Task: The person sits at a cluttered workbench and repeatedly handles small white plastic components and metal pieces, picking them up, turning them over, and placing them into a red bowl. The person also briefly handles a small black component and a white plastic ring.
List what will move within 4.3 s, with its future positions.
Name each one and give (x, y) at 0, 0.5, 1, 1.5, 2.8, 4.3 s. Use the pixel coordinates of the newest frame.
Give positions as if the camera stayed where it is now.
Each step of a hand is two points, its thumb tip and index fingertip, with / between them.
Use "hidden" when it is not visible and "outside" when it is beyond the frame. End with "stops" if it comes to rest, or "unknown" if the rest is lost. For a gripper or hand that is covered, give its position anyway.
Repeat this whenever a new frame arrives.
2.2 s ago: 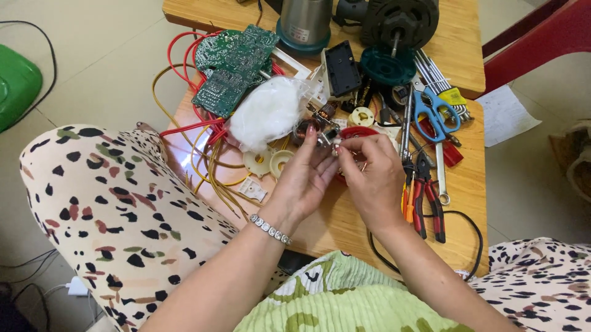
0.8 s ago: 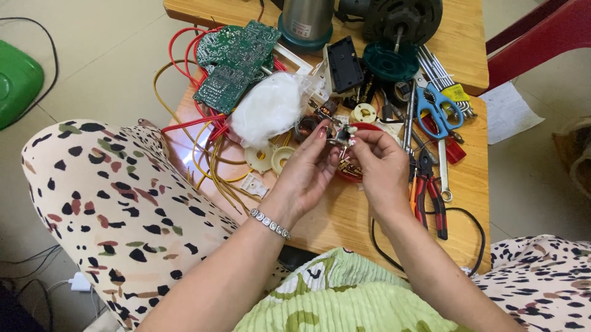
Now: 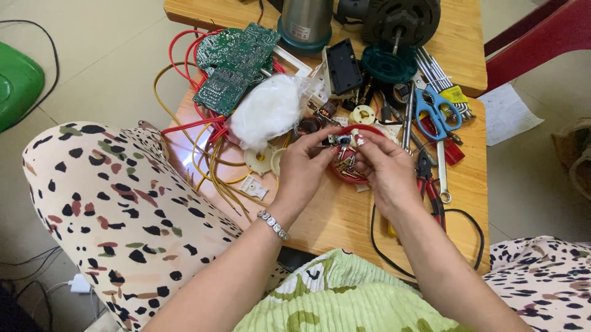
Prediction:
small black and metal switch with white knob: (342, 140) (347, 144) (347, 146) (345, 139) (338, 148) (354, 148)
left hand: (335, 153)/(339, 129) (341, 157)/(347, 135) (343, 159)/(344, 137) (338, 152)/(337, 128) (332, 151)/(337, 126) (340, 136)/(341, 124)
right hand: (360, 141)/(361, 133) (365, 141)/(362, 139) (359, 140)/(358, 141) (366, 138)/(363, 134) (345, 158)/(347, 142) (373, 152)/(368, 147)

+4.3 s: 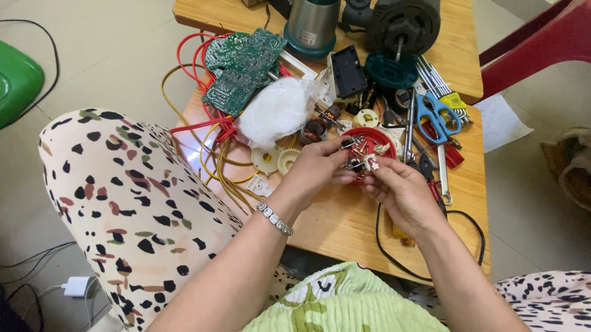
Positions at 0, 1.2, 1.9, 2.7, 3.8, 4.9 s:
small black and metal switch with white knob: (357, 162) (357, 161) (346, 169) (347, 173) (337, 178) (340, 168)
left hand: (342, 151)/(344, 139) (347, 151)/(349, 154) (338, 161)/(343, 160) (341, 184)/(339, 166) (335, 187)/(338, 173) (342, 177)/(333, 161)
right hand: (377, 166)/(371, 161) (372, 163)/(367, 160) (354, 169)/(352, 168) (354, 166)/(354, 161) (341, 172)/(339, 169) (353, 166)/(348, 158)

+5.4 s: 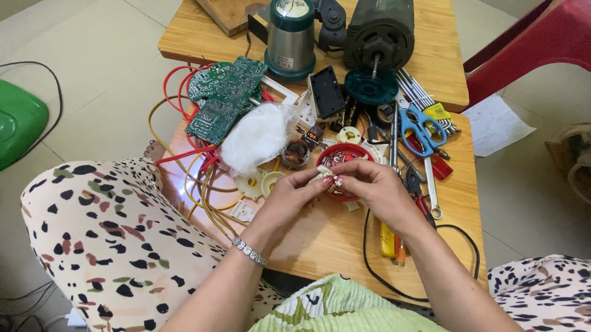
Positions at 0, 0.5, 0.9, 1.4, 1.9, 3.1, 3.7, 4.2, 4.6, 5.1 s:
small black and metal switch with white knob: (327, 177) (325, 181) (324, 187) stops
left hand: (328, 180)/(322, 170) (330, 177)/(326, 172) (330, 179)/(328, 178) (324, 176)/(326, 181) stops
right hand: (339, 183)/(333, 167) (337, 182)/(334, 171) (338, 186)/(332, 175) (333, 187)/(330, 178) (334, 187)/(329, 178) (335, 189)/(332, 182) (335, 187)/(333, 180) (332, 190)/(331, 183) (335, 185)/(333, 178) (335, 183)/(334, 175)

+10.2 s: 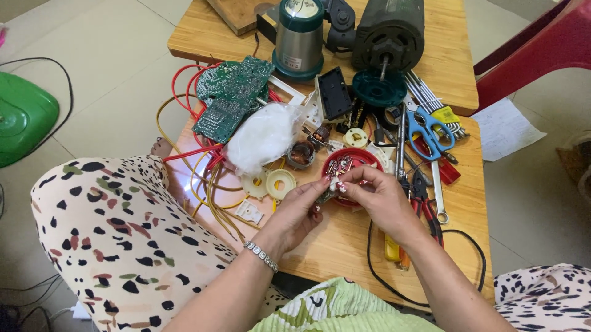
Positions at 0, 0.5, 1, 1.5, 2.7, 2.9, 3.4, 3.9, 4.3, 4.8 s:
left hand: (331, 176)/(332, 185) (335, 180)/(333, 187) (333, 177)/(333, 185) (332, 176)/(331, 184) (336, 182)/(334, 186) (334, 178)/(333, 185) (335, 178)/(334, 185) (336, 180)/(334, 185) (329, 174)/(327, 177) (322, 173)/(333, 171)

